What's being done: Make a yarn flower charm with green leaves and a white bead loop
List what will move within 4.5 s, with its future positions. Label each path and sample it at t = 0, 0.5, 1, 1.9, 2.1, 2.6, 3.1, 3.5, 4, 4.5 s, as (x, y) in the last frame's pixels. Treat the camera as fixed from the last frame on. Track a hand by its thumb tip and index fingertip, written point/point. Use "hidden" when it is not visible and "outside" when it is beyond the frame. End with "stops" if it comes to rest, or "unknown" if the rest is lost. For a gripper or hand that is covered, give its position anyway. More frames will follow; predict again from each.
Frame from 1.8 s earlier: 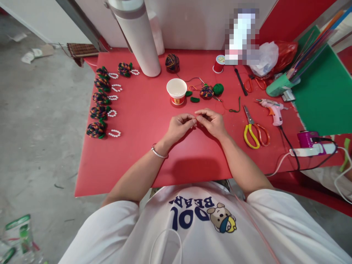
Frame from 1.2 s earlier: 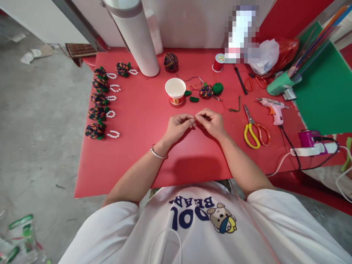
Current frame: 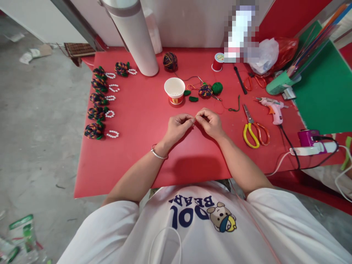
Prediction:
white bead loop: (194, 125) (195, 122) (194, 121) (194, 121) (193, 122) (196, 123) (199, 125) (201, 126) (197, 123) (189, 123)
left hand: (196, 119)/(195, 122) (195, 119)/(194, 121) (194, 119)/(196, 121) (196, 118)/(194, 120) (197, 118)/(194, 121) (197, 121)/(197, 122) (197, 121)/(197, 123) (201, 123)/(198, 122) (198, 120)/(192, 122) (192, 116)/(185, 117)
right hand: (194, 115)/(197, 120) (196, 113)/(198, 118) (194, 115)/(194, 118) (200, 111)/(195, 112) (195, 116)/(194, 116) (197, 113)/(202, 123) (195, 114)/(204, 125) (200, 109)/(202, 122) (197, 115)/(195, 120) (191, 122)/(187, 119)

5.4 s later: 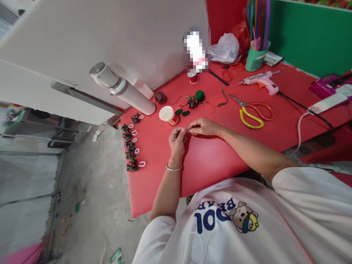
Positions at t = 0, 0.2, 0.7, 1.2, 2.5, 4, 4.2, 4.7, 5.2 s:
white bead loop: (187, 134) (187, 135) (190, 135) (190, 134) (189, 134) (193, 124) stops
multicolored yarn flower: (192, 103) (192, 103) (192, 103) (192, 103) (192, 103) (191, 103) (191, 102) (186, 120) (180, 127)
left hand: (185, 128)/(183, 131) (184, 127)/(183, 130) (190, 128)/(187, 128) (188, 129)/(186, 130) (187, 129)/(186, 131) (187, 129)/(189, 128) (186, 129)/(188, 128) (172, 125)/(176, 118) (172, 122)/(177, 123)
right hand: (190, 132)/(188, 134) (189, 132)/(187, 132) (189, 128)/(189, 129) (188, 127)/(186, 126) (184, 128)/(190, 129) (197, 109)/(190, 103) (194, 106)/(189, 101) (183, 117)/(184, 115) (184, 107)/(187, 108)

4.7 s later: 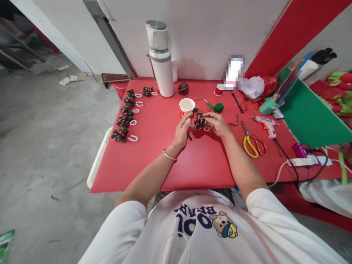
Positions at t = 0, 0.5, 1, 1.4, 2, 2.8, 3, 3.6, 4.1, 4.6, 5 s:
multicolored yarn flower: (200, 121) (191, 124) (194, 124) (190, 123) (192, 123) (191, 123) (193, 123) (190, 121) (193, 121) (197, 127) (199, 127)
green yarn leaf: (201, 115) (201, 115) (201, 115) (201, 115) (201, 115) (201, 115) (204, 113) (225, 100) (197, 111) (201, 120) (200, 121)
left hand: (191, 118)/(193, 114) (188, 116)/(191, 119) (192, 123)/(194, 120) (187, 123)/(190, 118) (189, 120)/(190, 119) (189, 119)/(189, 119) (193, 121)/(192, 119) (190, 120)/(190, 119) (194, 123)/(192, 117) (199, 128)/(197, 124) (201, 129)/(198, 123)
right hand: (203, 117)/(202, 116) (207, 110)/(206, 112) (201, 121)/(196, 113) (200, 119)/(195, 116) (193, 126)/(189, 115) (205, 113)/(201, 111) (200, 113)/(201, 112) (222, 101)/(221, 97) (199, 111)/(198, 111) (202, 121)/(199, 121) (200, 121)/(199, 122)

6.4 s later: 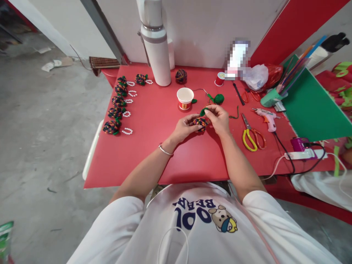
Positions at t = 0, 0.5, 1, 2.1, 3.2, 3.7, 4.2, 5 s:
multicolored yarn flower: (200, 123) (200, 123) (197, 124) (194, 127) (193, 126) (193, 131) stops
green yarn leaf: (203, 112) (201, 117) (207, 113) (198, 122) (200, 123) (198, 127) (200, 129) (198, 131)
scissors with yellow and red handles: (250, 133) (250, 133) (250, 133) hidden (247, 131) (250, 135) (220, 142) (217, 141)
left hand: (203, 128)/(200, 116) (202, 124)/(199, 118) (198, 123)/(198, 118) (205, 123)/(198, 125) (203, 124)/(200, 124) (200, 128)/(199, 125) (202, 130)/(203, 128) (203, 132)/(203, 131)
right hand: (205, 110)/(205, 109) (203, 117)/(201, 115) (205, 112)/(206, 108) (197, 120)/(200, 122) (249, 135)/(251, 130) (251, 142)/(255, 130) (212, 147)/(214, 127) (211, 148)/(213, 129)

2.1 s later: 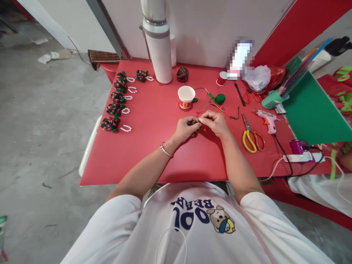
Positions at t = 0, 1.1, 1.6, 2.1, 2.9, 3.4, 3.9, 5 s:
multicolored yarn flower: (194, 126) (193, 124) (193, 130) (193, 130) (193, 131) (192, 132) (193, 133) (193, 135)
green yarn leaf: (199, 121) (201, 122) (199, 126) (201, 128) (198, 130) (198, 131) (200, 134) (202, 135)
scissors with yellow and red handles: hidden (248, 132) (250, 136) (220, 143) (218, 141) (218, 142) (219, 144) (221, 146)
left hand: (206, 122)/(199, 124) (204, 123)/(200, 122) (201, 127)/(200, 124) (203, 129)/(203, 127) (204, 131)/(203, 130) (204, 133)/(203, 132) (205, 135)/(203, 133) (205, 137)/(203, 135)
right hand: (198, 118)/(200, 121) (249, 136)/(251, 131) (251, 142)/(256, 131) (212, 147)/(215, 126) (211, 147)/(214, 128) (212, 147)/(214, 130) (212, 150)/(213, 132) (212, 152)/(212, 137)

